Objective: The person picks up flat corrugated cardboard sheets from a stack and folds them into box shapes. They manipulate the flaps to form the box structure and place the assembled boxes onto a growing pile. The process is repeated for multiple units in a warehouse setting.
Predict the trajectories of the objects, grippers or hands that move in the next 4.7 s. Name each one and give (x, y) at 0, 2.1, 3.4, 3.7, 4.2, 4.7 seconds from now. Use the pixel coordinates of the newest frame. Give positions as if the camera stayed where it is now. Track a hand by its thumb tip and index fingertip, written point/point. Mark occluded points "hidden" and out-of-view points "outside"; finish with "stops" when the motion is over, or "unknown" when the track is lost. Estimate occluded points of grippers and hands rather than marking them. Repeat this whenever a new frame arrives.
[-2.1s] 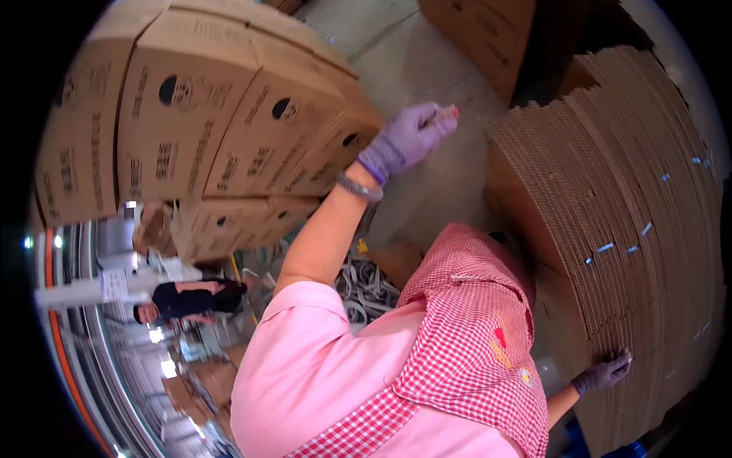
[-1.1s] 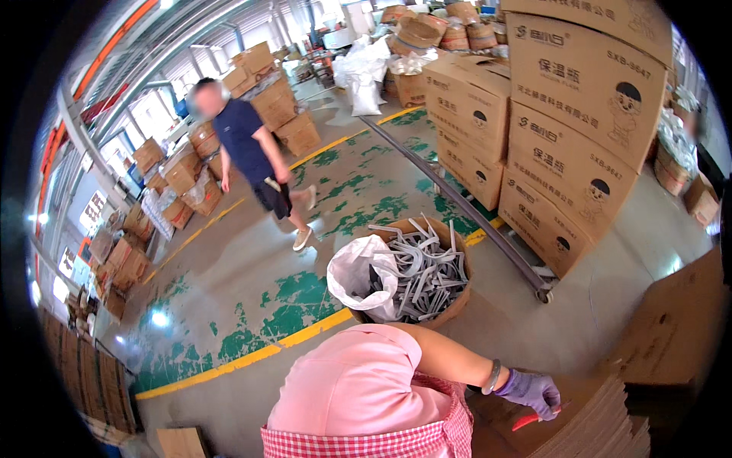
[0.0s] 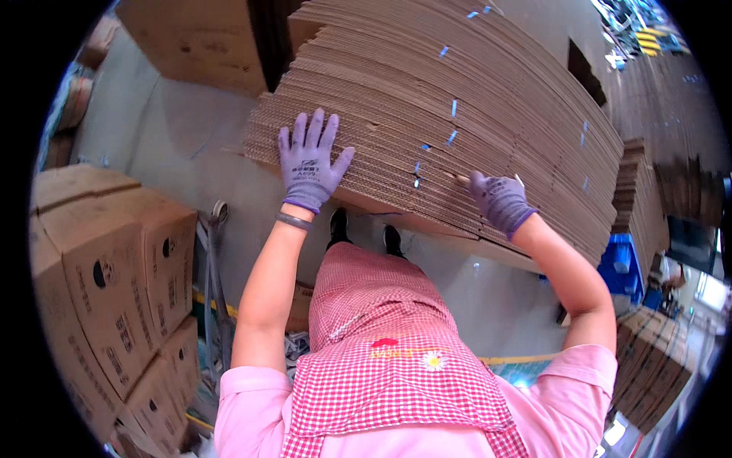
red utility knife: (459, 179) (501, 301) (569, 272) (553, 227) (500, 155) (480, 150)
left hand: (347, 152)/(333, 118) (334, 203)/(327, 194) (403, 127)/(401, 106) (404, 91)/(403, 63) (412, 97)/(410, 66) (403, 98)/(397, 72)
right hand: (477, 187)/(481, 184) (489, 304)/(482, 306) (564, 270)/(559, 262) (556, 231)/(550, 223) (505, 168)/(504, 162) (482, 153)/(482, 153)

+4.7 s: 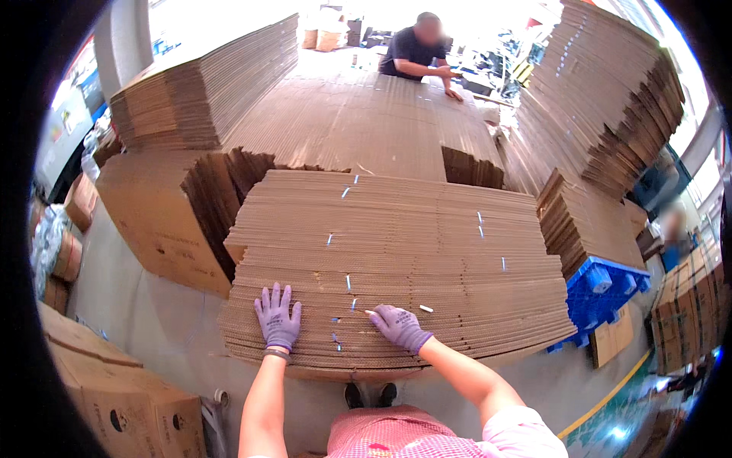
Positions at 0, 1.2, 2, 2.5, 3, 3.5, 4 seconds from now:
red utility knife: (372, 314) (432, 308) (443, 349) (477, 361) (488, 345) (491, 352) (489, 365)
white chalk stick: (426, 308) (421, 313) (298, 351) (299, 332) (297, 348) (263, 335) (232, 375)
stack of flat cardboard sheets: (395, 269) (395, 269) (395, 269) (385, 303) (380, 320) (378, 325) (382, 319)
left hand: (298, 306)/(286, 287) (312, 346)/(310, 338) (299, 352)/(292, 342) (297, 330)/(292, 322) (298, 348)/(293, 340) (265, 334)/(262, 323) (231, 373)/(234, 366)
right hand: (372, 317)/(377, 314) (423, 316)/(425, 311) (439, 353)/(445, 348) (466, 360)/(462, 356) (478, 339)/(471, 335) (481, 357)/(476, 349) (482, 369)/(483, 360)

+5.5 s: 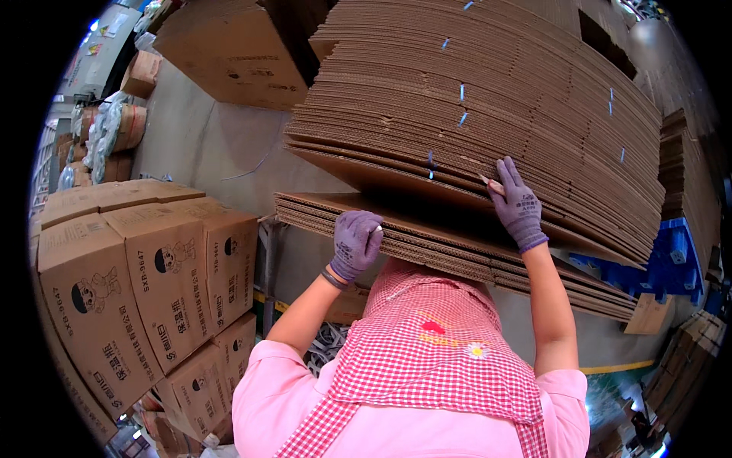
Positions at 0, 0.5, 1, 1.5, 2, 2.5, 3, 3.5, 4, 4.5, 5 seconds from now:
red utility knife: (493, 185) (495, 193) (491, 195) (485, 218) (486, 217) (486, 221) (530, 175) (464, 129) (467, 98) (552, 145) (580, 178)
white chalk stick: (379, 229) (383, 229) (381, 227) (387, 136) (399, 135) (392, 141) (384, 118) (410, 81) (416, 80) (415, 81) (399, 107)
stack of flat cardboard sheets: (486, 132) (484, 115) (487, 132) (490, 147) (484, 153) (488, 147) (498, 128) (487, 116) (489, 105) (494, 102) (513, 135)
left hand: (383, 231)/(380, 225) (384, 230)/(382, 223) (384, 228)/(382, 223) (390, 139)/(389, 125) (400, 140)/(395, 132) (394, 145)/(390, 142) (386, 123)/(381, 121) (412, 83)/(405, 79) (418, 80)/(410, 74) (415, 84)/(408, 72) (399, 109)/(394, 98)
right hand: (495, 188)/(503, 164) (494, 195)/(503, 169) (491, 198)/(501, 172) (484, 222)/(495, 192) (486, 221)/(496, 191) (483, 227)/(496, 196) (539, 184)/(532, 177) (479, 132)/(480, 132) (478, 104)/(479, 101) (550, 143)/(560, 147) (583, 182)/(580, 179)

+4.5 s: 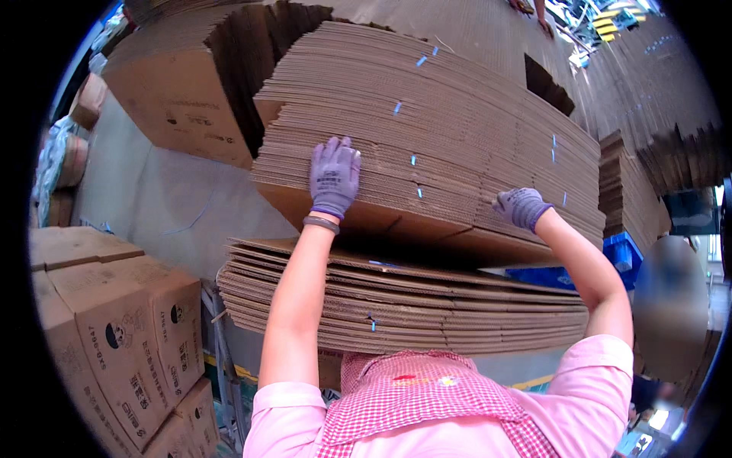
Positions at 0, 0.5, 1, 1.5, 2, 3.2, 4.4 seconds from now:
red utility knife: (495, 203) (519, 237) (555, 203) (485, 138) (458, 115) (562, 161) (548, 146)
white chalk stick: (357, 152) (341, 184) (330, 109) (328, 106) (342, 103) (447, 101) (458, 108)
stack of flat cardboard sheets: (435, 160) (472, 190) (463, 164) (443, 152) (430, 150) (471, 190) (465, 180)
left hand: (357, 155)/(349, 141) (342, 187)/(336, 173) (330, 104)/(321, 92) (331, 106)/(322, 98) (342, 102)/(336, 99) (449, 106)/(442, 96) (458, 109)/(454, 101)
right hand: (493, 203)/(503, 203) (528, 240)/(524, 234) (563, 205)/(563, 203) (501, 144)/(494, 139) (464, 115)/(470, 113) (571, 162)/(569, 161) (552, 150)/(553, 143)

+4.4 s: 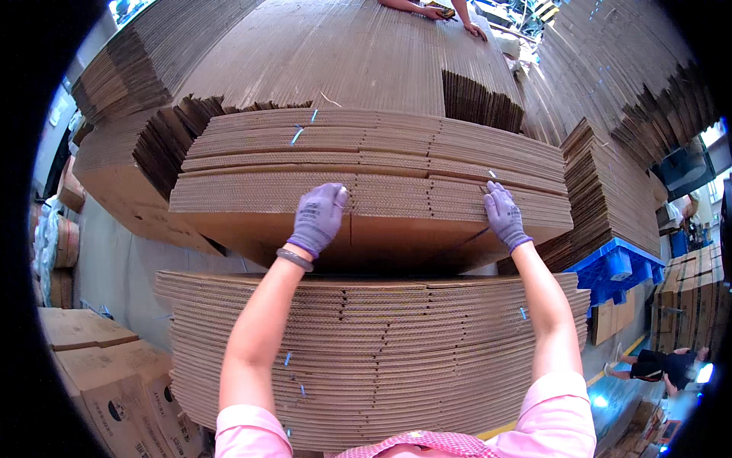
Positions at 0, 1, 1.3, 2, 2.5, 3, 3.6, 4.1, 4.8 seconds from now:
red utility knife: (486, 189) (302, 135) (363, 126) (300, 131) (384, 98) (350, 79) (366, 94) (366, 94) hidden
white chalk stick: (343, 190) (276, 203) (275, 208) (276, 207) (281, 204) (277, 159) (283, 132) (342, 241) (574, 373)
stack of flat cardboard sheets: (372, 269) (362, 286) (363, 287) (361, 283) (373, 277) (363, 255) (380, 259) (385, 251) (385, 251)
left hand: (341, 193)/(339, 183) (277, 207)/(272, 208) (274, 212)/(268, 214) (276, 211)/(270, 213) (281, 206)/(275, 210) (275, 164)/(271, 157) (282, 131)/(281, 128) (337, 250)/(345, 252) (403, 390)/(380, 357)
right hand: (488, 196)/(490, 185) (317, 136)/(321, 133) (367, 125)/(376, 127) (310, 130)/(308, 128) (382, 106)/(393, 104) (354, 88)/(362, 74) (449, 340)/(460, 298) (426, 377)/(441, 345) (579, 375)/(568, 361)

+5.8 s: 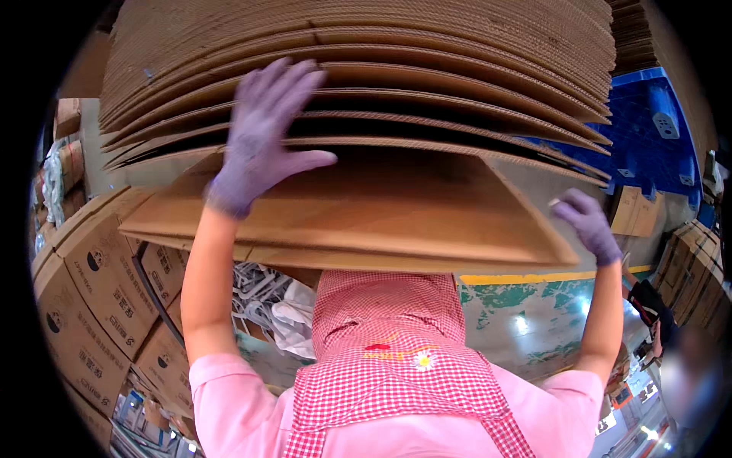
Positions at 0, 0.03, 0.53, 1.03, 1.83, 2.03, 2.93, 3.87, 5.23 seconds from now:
white chalk stick: (555, 203) (525, 219) (447, 183) (483, 185) (554, 191) (574, 194) hidden (437, 143) (423, 148)
stack of flat cardboard sheets: (366, 57) (369, 54) (412, 64) (415, 72) (415, 72) (415, 72) (415, 72) (421, 62) (397, 69)
flattened printed cardboard box: (355, 218) (362, 216) (419, 250) (419, 250) (419, 250) (419, 250) hidden hidden hidden
flattened printed cardboard box: (389, 140) (399, 124) (419, 85) (415, 189) hidden hidden hidden hidden hidden
flattened printed cardboard box: hidden hidden hidden hidden (438, 141) (423, 170) (428, 203) hidden hidden
flattened printed cardboard box: hidden hidden hidden hidden hidden (419, 91) (424, 149) (396, 158) hidden
left hand: (309, 125)/(313, 72) (331, 114)/(344, 56) (306, 61)/(329, 14) (281, 208)/(290, 189) (351, 168)/(340, 142) (357, 261)/(337, 226) (337, 142)/(347, 88) (328, 31)/outside (329, 38)/(339, 5)
right hand: (555, 212)/(552, 208) (539, 216)/(536, 213) (445, 183)/(448, 180) (491, 192)/(487, 194) (476, 189)/(475, 192) (575, 192)/(572, 198) (511, 172)/(505, 171) (436, 145)/(438, 146) (425, 157)/(424, 159)

